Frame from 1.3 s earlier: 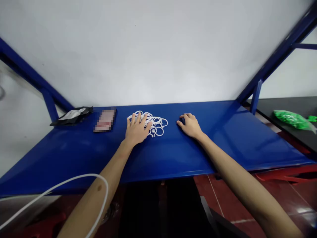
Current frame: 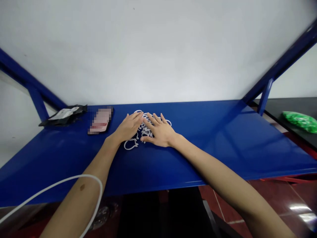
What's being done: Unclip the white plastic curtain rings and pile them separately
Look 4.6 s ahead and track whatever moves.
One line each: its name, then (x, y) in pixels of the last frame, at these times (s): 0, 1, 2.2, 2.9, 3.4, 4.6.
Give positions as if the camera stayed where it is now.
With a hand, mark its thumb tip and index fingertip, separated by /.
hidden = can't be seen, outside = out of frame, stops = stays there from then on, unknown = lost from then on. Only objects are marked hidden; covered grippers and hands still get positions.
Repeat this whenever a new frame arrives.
pile of white curtain rings: (146, 130) (143, 128) (144, 119) stops
white plastic curtain ring: hidden hidden (162, 133) (161, 130) (159, 133) (184, 122)
left hand: (141, 118)/(143, 113) (136, 114)/(138, 105) (150, 124)/(151, 125) (159, 128)/(159, 127) (158, 133)/(159, 138) (157, 140)/(159, 138)
right hand: (139, 139)/(142, 118) (148, 124)/(151, 103) (162, 137)/(163, 135) (163, 130)/(163, 129) (163, 135)/(163, 137) (164, 135)/(160, 130)

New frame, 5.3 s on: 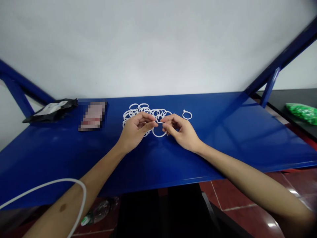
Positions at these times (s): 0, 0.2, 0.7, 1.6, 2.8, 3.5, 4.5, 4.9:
white plastic curtain ring: (159, 130) (161, 135) (163, 138) hidden (186, 114) stops
white plastic curtain ring: hidden hidden hidden hidden (164, 131) (164, 137) (181, 122) (187, 117)
white plastic curtain ring: (167, 115) (167, 115) (167, 115) (167, 115) (167, 115) (167, 115) (173, 117) (168, 133)
left hand: (157, 122)/(154, 120) (160, 126)/(156, 122) (161, 127)/(158, 128) (156, 125)/(156, 127) (160, 131)/(159, 128) (161, 130)/(159, 129) (157, 126)/(157, 126) (163, 133)/(161, 122)
right hand: (163, 125)/(161, 123) (160, 130)/(160, 129) (161, 133)/(161, 135) (175, 113)/(173, 108) (163, 127)/(161, 126) (163, 132)/(162, 136) (174, 120)/(173, 121) (166, 126)/(163, 127)

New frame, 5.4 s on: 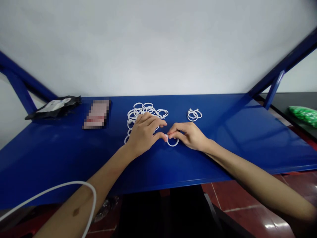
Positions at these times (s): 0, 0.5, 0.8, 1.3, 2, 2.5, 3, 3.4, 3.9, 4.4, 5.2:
white plastic curtain ring: (173, 140) (190, 117) hidden hidden hidden hidden hidden hidden hidden hidden hidden
white plastic curtain ring: (162, 114) (162, 114) (162, 114) (168, 116) (169, 134) (174, 123) hidden hidden hidden hidden hidden
white plastic curtain ring: (161, 114) (161, 114) (161, 114) (161, 114) (161, 114) (161, 114) (161, 114) (170, 119) (171, 118) (168, 127) (170, 126)
left hand: (167, 130)/(165, 127) (156, 119)/(156, 117) (156, 119)/(156, 119) (158, 119)/(157, 117) (165, 129)/(158, 123) (162, 123)/(156, 121) (156, 119)/(155, 121) (156, 120)/(156, 121) (156, 120)/(155, 121) (160, 122)/(157, 118) (157, 118)/(153, 119)
right hand: (169, 134)/(169, 138) (188, 112)/(188, 113) (174, 116)/(168, 112) (171, 112)/(168, 112) (167, 127)/(167, 131) (174, 118)/(171, 119) (177, 114)/(171, 109) (171, 119)/(170, 119) (170, 121)/(170, 123) (167, 120)/(167, 121) (170, 120)/(167, 122)

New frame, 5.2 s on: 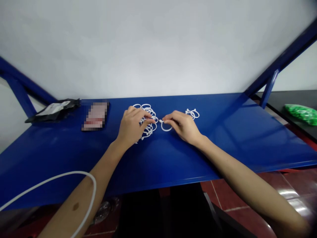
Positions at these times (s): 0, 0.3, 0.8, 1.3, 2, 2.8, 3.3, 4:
white plastic curtain ring: (166, 126) (183, 119) (183, 119) (182, 118) (182, 118) (182, 118) (182, 118) hidden
white plastic curtain ring: hidden hidden hidden (157, 125) (160, 129) (164, 129) (162, 134) hidden
left hand: (154, 118)/(150, 119) (154, 136)/(152, 130) (155, 124)/(153, 123) (152, 118)/(154, 114) (153, 123)/(156, 117) (160, 124)/(157, 120) (157, 122)/(154, 124) (149, 123)/(153, 124)
right hand: (167, 120)/(164, 122) (181, 111)/(178, 111) (164, 124)/(159, 118) (160, 125)/(158, 122) (161, 126)/(160, 124) (162, 122)/(163, 121) (161, 129)/(160, 130) (168, 119)/(165, 116)

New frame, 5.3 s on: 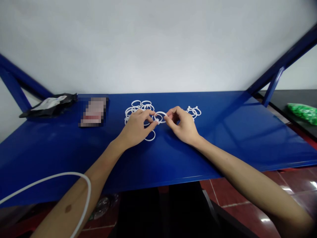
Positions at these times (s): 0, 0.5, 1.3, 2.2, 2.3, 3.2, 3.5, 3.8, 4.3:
white plastic curtain ring: (161, 117) (169, 118) (165, 121) (176, 111) stops
white plastic curtain ring: hidden hidden hidden (162, 128) (165, 121) (186, 120) stops
white plastic curtain ring: hidden hidden hidden (154, 127) (154, 127) (156, 132) (162, 120) (162, 125) (161, 132)
left hand: (156, 121)/(157, 116) (159, 123)/(160, 113) (163, 124)/(163, 122) (155, 119)/(155, 114) (154, 117)/(153, 114) (151, 118)/(152, 122) (152, 114)/(153, 115) (157, 120)/(155, 117) (155, 122)/(155, 121)
right hand: (165, 117)/(167, 117) (168, 111)/(172, 114) (164, 119)/(166, 118) (163, 123)/(159, 123) (167, 115)/(164, 115) (156, 142)/(156, 140) (167, 119)/(163, 113) (164, 119)/(162, 117) (161, 127)/(162, 129)

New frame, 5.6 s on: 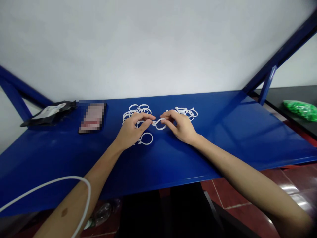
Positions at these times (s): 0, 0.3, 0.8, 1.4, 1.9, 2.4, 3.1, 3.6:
white plastic curtain ring: (160, 124) (161, 127) (159, 134) (181, 114) hidden hidden hidden hidden
white plastic curtain ring: (147, 138) (147, 138) (147, 138) (147, 138) (154, 135) (162, 123) (162, 133) (162, 130)
left hand: (151, 120)/(154, 119) (157, 124)/(156, 118) (156, 124)/(153, 122) (151, 134)/(145, 132) (156, 128)/(154, 128) (159, 128)/(155, 120) (154, 125)/(153, 122) (156, 125)/(153, 122)
right hand: (162, 121)/(161, 119) (161, 122)/(160, 120) (158, 129)/(161, 132) (179, 108)/(177, 109) (155, 135)/(157, 130) (162, 120)/(158, 116) (158, 128)/(158, 129) (160, 124)/(161, 125)

